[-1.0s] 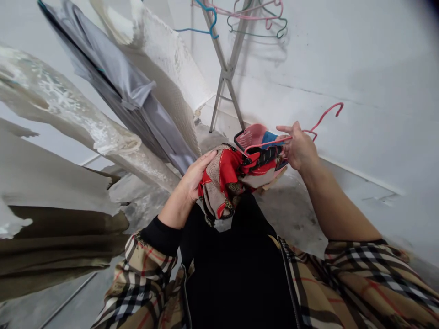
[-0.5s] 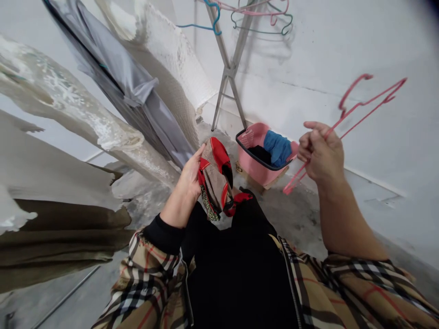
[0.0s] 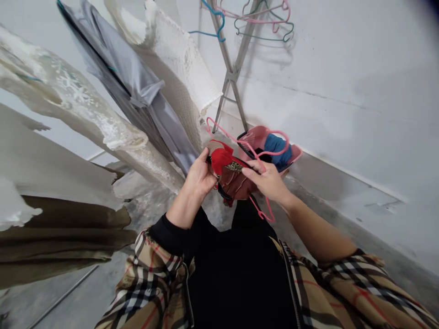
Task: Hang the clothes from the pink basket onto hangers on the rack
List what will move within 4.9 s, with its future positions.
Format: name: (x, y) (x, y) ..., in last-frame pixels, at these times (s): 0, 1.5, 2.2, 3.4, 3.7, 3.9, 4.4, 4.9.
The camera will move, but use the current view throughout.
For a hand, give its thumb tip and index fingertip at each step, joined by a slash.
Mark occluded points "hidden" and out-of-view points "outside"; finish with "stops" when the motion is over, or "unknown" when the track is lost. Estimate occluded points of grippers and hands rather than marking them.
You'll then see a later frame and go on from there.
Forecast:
red patterned top: (230, 172) (221, 166) (241, 177) (226, 195) (222, 200) (226, 201) (234, 201) (229, 200)
pink hanger: (247, 160) (265, 143) (256, 143) (260, 191) (261, 199) (248, 199) (252, 181) (254, 170)
left hand: (209, 147)/(220, 146) (218, 122)/(220, 124) (232, 196)/(228, 183) unknown
right hand: (241, 170)/(238, 167) (243, 130)/(241, 126) (233, 143)/(237, 149) unknown

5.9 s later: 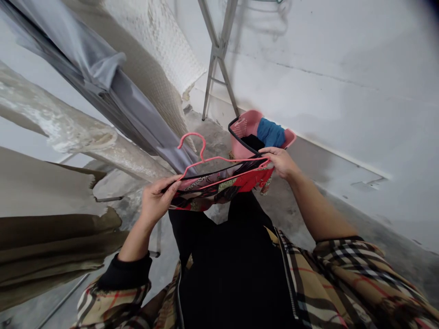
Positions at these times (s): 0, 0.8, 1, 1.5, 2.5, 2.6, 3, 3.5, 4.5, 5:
red patterned top: (221, 186) (227, 186) (226, 182) (242, 144) (246, 194) (245, 192) (241, 186) (209, 185) (207, 189) (217, 188)
pink hanger: (213, 169) (216, 170) (214, 164) (233, 142) (270, 167) (271, 167) (293, 144) (303, 161) (264, 175) (257, 164)
left hand: (180, 182)/(182, 177) (190, 185)/(192, 180) (189, 182)/(190, 177) (222, 178)/(222, 168) (199, 134)/(193, 122) (191, 133)/(193, 126) (195, 142)/(200, 147) (204, 152)/(207, 152) (203, 153)/(201, 154) (215, 160)/(214, 157)
right hand: (261, 156)/(259, 152) (257, 149)/(252, 145) (262, 142)/(258, 141) (225, 149)/(224, 133) (266, 172)/(241, 160) (265, 172)/(243, 156) (314, 150)/(301, 121) (323, 132)/(299, 137) (272, 174)/(263, 169) unknown

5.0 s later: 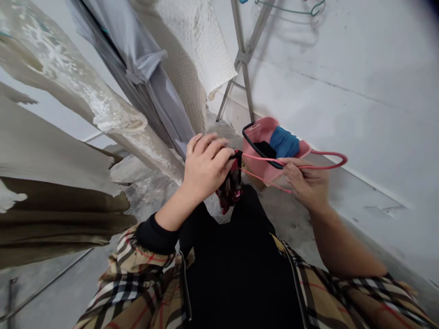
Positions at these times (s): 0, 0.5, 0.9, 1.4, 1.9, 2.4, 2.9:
red patterned top: (230, 185) (223, 186) (217, 192) (220, 189) (226, 184) (235, 189) (295, 175)
pink hanger: (273, 168) (267, 153) (264, 153) (234, 163) (228, 162) (233, 155) (304, 106)
left hand: (233, 158)/(232, 155) (221, 158)/(224, 153) (207, 163)/(211, 155) (185, 170)/(189, 165) (184, 171)/(187, 168) (189, 165)/(193, 163) (192, 166)/(196, 162)

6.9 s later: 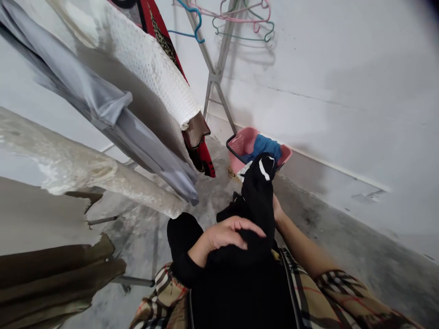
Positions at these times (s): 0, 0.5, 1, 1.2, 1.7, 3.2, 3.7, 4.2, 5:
black top with white lace collar: (252, 206) (240, 202) (233, 206) (225, 202) (227, 207) (257, 210) (251, 202) (216, 210) (220, 217)
left hand: (247, 250)/(262, 238) (214, 193)/(226, 197) (212, 195)/(213, 191) (228, 198)/(223, 192) (233, 206)/(230, 195) (219, 198)/(221, 198) (210, 193)/(215, 191) (208, 193)/(211, 190) (195, 195)/(197, 188)

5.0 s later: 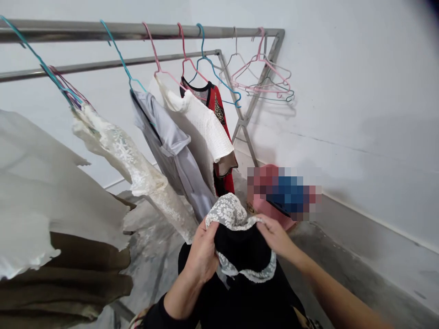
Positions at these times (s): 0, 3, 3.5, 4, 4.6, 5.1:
black top with white lace collar: (240, 245) (223, 227) (228, 231) (239, 235) (249, 248) (240, 238)
blue hanger: (214, 78) (298, 250) (283, 241) (277, 231) (283, 231) (269, 221)
left hand: (222, 216)/(222, 211) (218, 229)/(219, 209) (227, 234)/(229, 211) (244, 244)/(257, 233) (245, 247)/(248, 236) (227, 234)/(232, 224)
right hand: (254, 223)/(247, 226) (326, 261)/(313, 266) (299, 248)/(295, 259) (277, 233)/(279, 250) (284, 224)/(276, 232) (263, 242)/(262, 231)

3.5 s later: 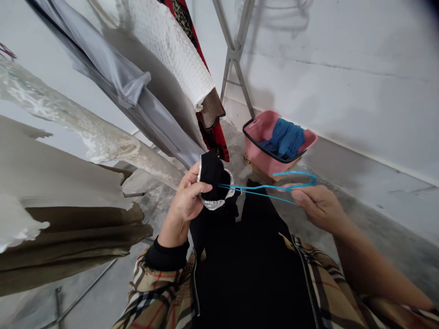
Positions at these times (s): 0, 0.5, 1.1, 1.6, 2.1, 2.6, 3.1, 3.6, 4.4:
black top with white lace collar: (215, 185) (228, 186) (240, 196) (232, 188) (232, 189) (237, 184) (229, 181) (235, 184) (248, 186)
blue hanger: (271, 189) (265, 179) (273, 178) (259, 170) (237, 166) (228, 163) (220, 164) (229, 163) (247, 165)
left hand: (214, 188)/(215, 165) (234, 194)/(246, 182) (235, 196)/(239, 186) (216, 188)/(220, 178) (198, 187)/(201, 180) (189, 185)/(192, 179) (188, 184)/(191, 181) (190, 183)/(195, 177) (207, 180)/(209, 174)
right hand: (289, 190)/(283, 200) (268, 180)/(269, 194) (275, 171)/(267, 179) (255, 188)/(254, 179) (258, 176)/(253, 175) (285, 170)/(280, 165) (270, 169)/(262, 163) (265, 169)/(261, 168) (294, 184)/(287, 176)

